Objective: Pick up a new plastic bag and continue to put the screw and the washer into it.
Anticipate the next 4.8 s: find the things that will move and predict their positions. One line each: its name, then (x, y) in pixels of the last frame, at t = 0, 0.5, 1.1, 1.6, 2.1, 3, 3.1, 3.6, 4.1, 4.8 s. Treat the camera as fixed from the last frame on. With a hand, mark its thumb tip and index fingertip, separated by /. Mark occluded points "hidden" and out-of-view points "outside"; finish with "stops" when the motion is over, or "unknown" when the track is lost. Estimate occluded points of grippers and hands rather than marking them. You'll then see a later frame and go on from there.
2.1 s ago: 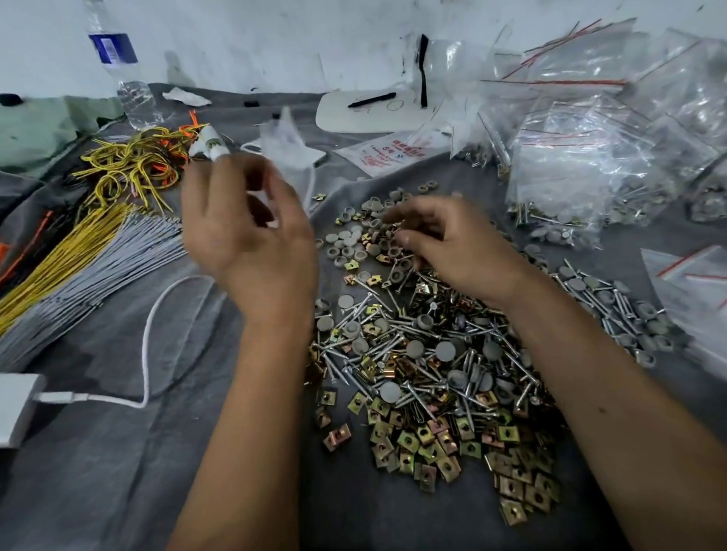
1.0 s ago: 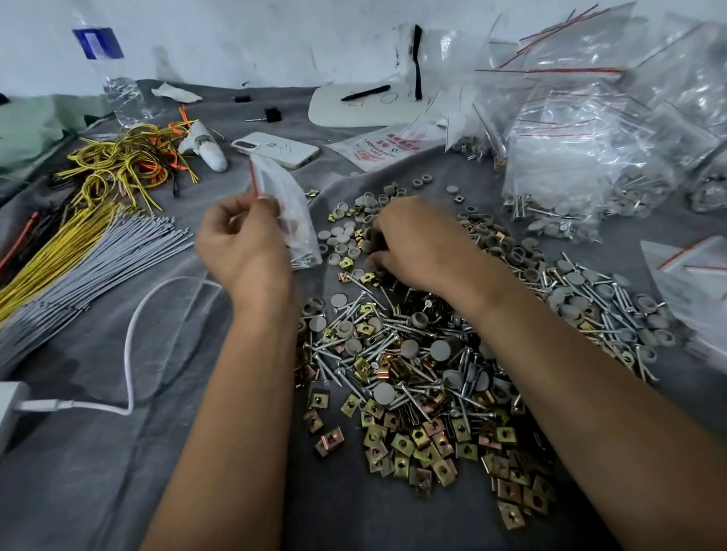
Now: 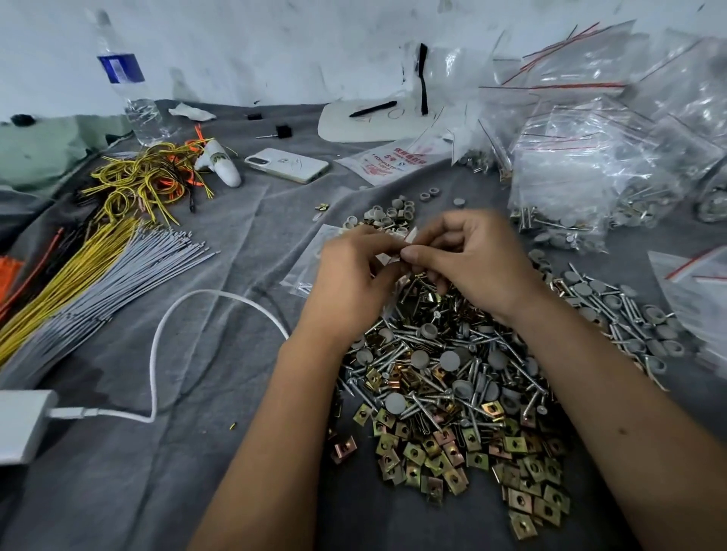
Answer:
clear zip bag with red seal: (317, 259) (311, 260) (392, 252) (392, 243) (300, 221) (303, 222) (291, 221) (280, 256) (302, 258) (298, 260)
left hand: (402, 264)/(413, 252) (397, 260)/(401, 248) (367, 244)/(387, 217) (381, 237)/(385, 215) (270, 217)/(263, 202) (281, 230)/(280, 218) (267, 233)/(265, 220) (344, 245)/(355, 212) (399, 256)/(398, 247) (393, 246)/(391, 244)
right hand: (403, 253)/(414, 251) (433, 216)/(439, 217) (413, 242)/(423, 240) (398, 264)/(410, 253) (438, 242)/(435, 227) (425, 232)/(415, 230) (428, 232)/(421, 231) (382, 220)/(379, 211) (395, 248)/(397, 244) (399, 243)/(395, 231)

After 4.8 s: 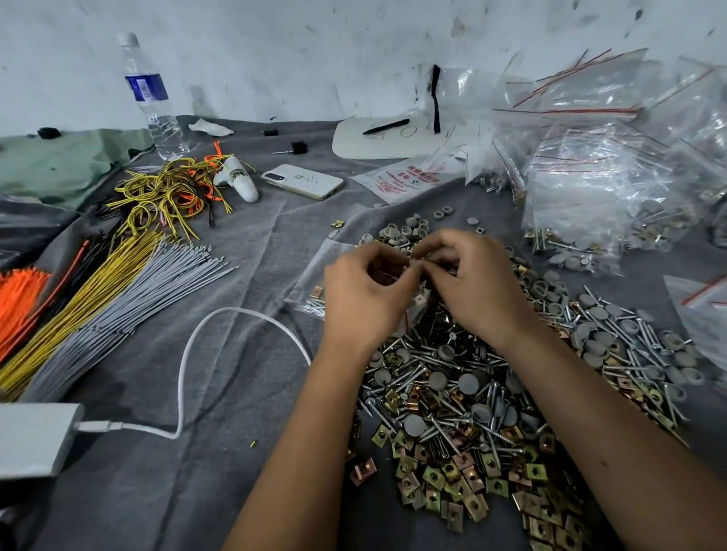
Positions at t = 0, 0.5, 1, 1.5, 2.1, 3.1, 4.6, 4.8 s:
clear zip bag with red seal: (317, 278) (317, 277) (321, 277) (325, 276) (410, 291) (325, 272) (340, 276) (321, 276)
left hand: (410, 266)/(409, 265) (416, 279)/(416, 270) (420, 281)/(414, 285) (419, 275)/(418, 266) (384, 256)/(402, 249) (398, 224)/(389, 239) (460, 275)/(441, 277) (400, 280)/(397, 283)
right hand: (416, 264)/(412, 252) (415, 266)/(415, 262) (423, 265)/(417, 254) (419, 268)/(419, 260) (449, 249)/(442, 235) (415, 262)/(417, 249) (462, 238)/(466, 233) (451, 240)/(454, 240)

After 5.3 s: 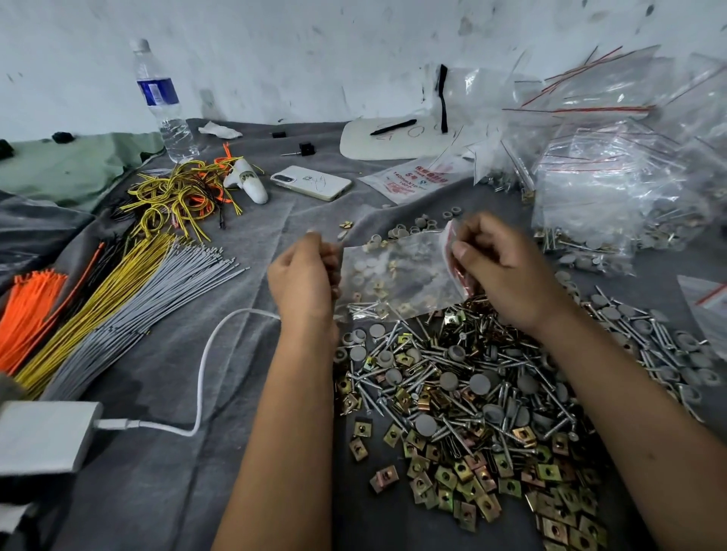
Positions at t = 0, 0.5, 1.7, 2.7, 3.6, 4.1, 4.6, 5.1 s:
clear zip bag with red seal: (400, 276) (396, 283) (290, 256) (373, 289) (293, 242) (353, 256) (314, 281) (315, 285)
left hand: (316, 236)/(335, 250) (280, 265)/(288, 260) (254, 241)/(254, 250) (355, 255)/(360, 263) (265, 238)/(269, 241) (340, 248)/(345, 252) (384, 265)/(385, 271) (387, 264)/(390, 274)
right hand: (455, 246)/(454, 252) (443, 271)/(436, 255) (381, 239)/(372, 232) (396, 283)/(379, 274) (343, 352)/(352, 338) (411, 317)/(414, 287) (431, 306)/(430, 288) (403, 284)/(413, 266)

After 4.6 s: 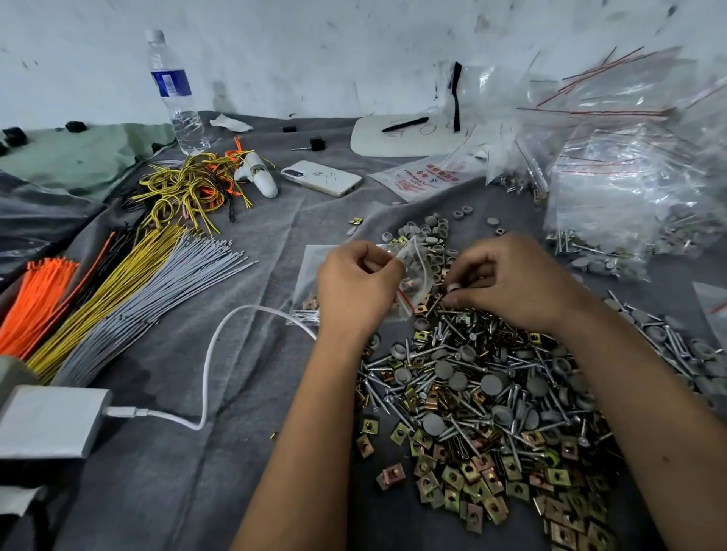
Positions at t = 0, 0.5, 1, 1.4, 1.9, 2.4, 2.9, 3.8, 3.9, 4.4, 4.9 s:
clear zip bag with red seal: (324, 276) (325, 280) (323, 280) (395, 268) (311, 227) (329, 267) (390, 265) (383, 243) (375, 239) (327, 262) (357, 235)
left hand: (394, 263)/(395, 269) (398, 261)/(400, 271) (400, 256)/(402, 270) (383, 255)/(391, 263) (289, 214)/(290, 215) (399, 265)/(401, 270) (376, 244)/(379, 243) (367, 240)/(367, 239) (356, 238)/(357, 239) (388, 245)/(389, 252) (338, 230)/(341, 235)
right hand: (441, 305)/(441, 287) (414, 283)/(424, 264) (425, 265)/(431, 239) (431, 250)/(439, 242) (411, 318)/(418, 314) (432, 256)/(424, 243) (413, 278)/(406, 261) (390, 361)/(392, 345) (390, 363)/(390, 350) (407, 269)/(404, 248) (377, 335)/(368, 324)

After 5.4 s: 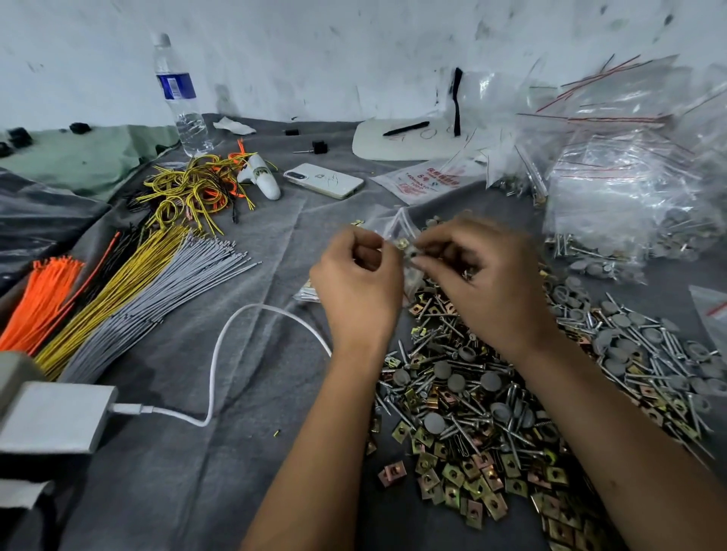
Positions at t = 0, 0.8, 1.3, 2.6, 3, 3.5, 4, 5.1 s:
clear zip bag with red seal: (386, 239) (392, 228) (496, 216) (486, 223) (479, 309) (477, 326) (479, 327) (483, 321)
left hand: (382, 245)/(385, 247) (315, 222)/(323, 229) (460, 279)/(461, 279) (449, 174)/(439, 176) (475, 238)/(461, 243) (463, 265)/(461, 266) (464, 264)/(462, 266) (447, 261)/(445, 262)
right hand: (416, 258)/(420, 240) (439, 196)/(435, 192) (551, 110)/(540, 93) (559, 146)/(568, 126) (491, 227)/(487, 225) (473, 258)/(475, 251) (480, 255)/(482, 250) (490, 247)/(492, 247)

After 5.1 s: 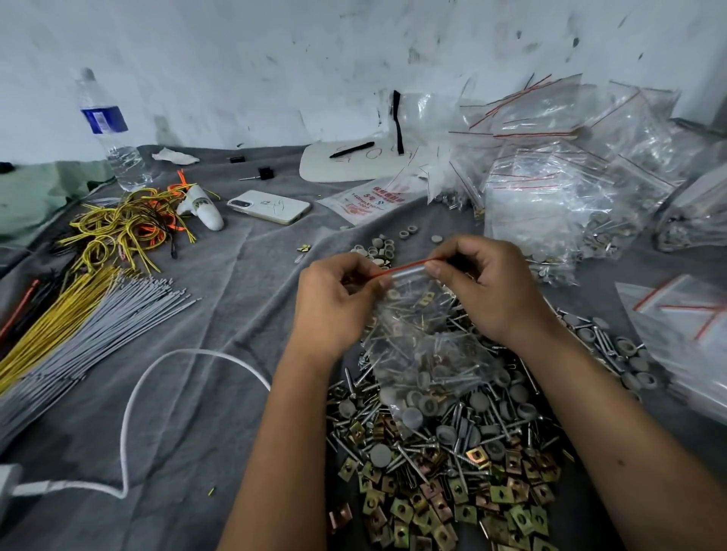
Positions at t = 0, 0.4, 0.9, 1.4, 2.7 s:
clear zip bag with red seal: (426, 339) (429, 339) (432, 329) (435, 315) (551, 216)
left hand: (387, 281)/(384, 283) (377, 280)/(377, 277) (368, 272)/(374, 280) (383, 251)/(386, 265) (536, 180)/(512, 217)
right hand: (426, 265)/(426, 265) (432, 256)/(433, 256) (448, 249)/(448, 248) (467, 220)/(464, 234) (568, 183)/(584, 202)

